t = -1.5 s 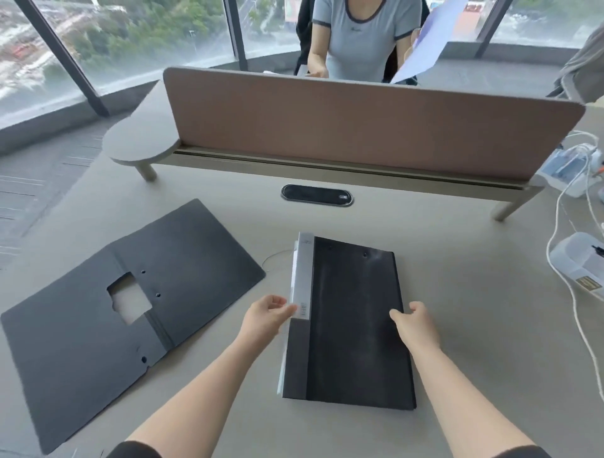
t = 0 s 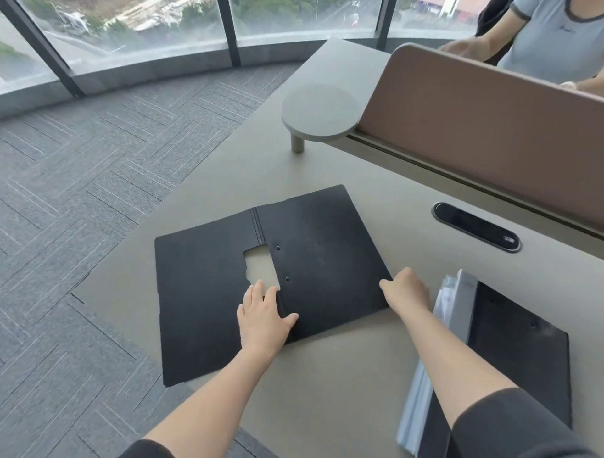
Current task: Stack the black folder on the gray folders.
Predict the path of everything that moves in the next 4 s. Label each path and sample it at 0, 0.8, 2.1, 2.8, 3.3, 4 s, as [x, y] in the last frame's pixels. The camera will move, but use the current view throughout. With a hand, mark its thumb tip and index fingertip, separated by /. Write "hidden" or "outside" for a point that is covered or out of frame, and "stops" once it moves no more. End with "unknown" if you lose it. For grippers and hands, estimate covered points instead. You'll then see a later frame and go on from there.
black folder with spine cutout: [276, 279] [276, 265] [438, 295] [591, 407] [549, 416] [532, 410]
left hand: [295, 310]/[276, 286] [260, 276]/[236, 261] [369, 280]/[373, 254] [485, 350]/[496, 348] [470, 357]/[464, 363] [461, 363]/[428, 328]
right hand: [390, 286]/[398, 285] [395, 268]/[385, 262] [491, 312]/[490, 290] [603, 445]/[596, 436] [568, 453]/[556, 456] [551, 444]/[563, 429]

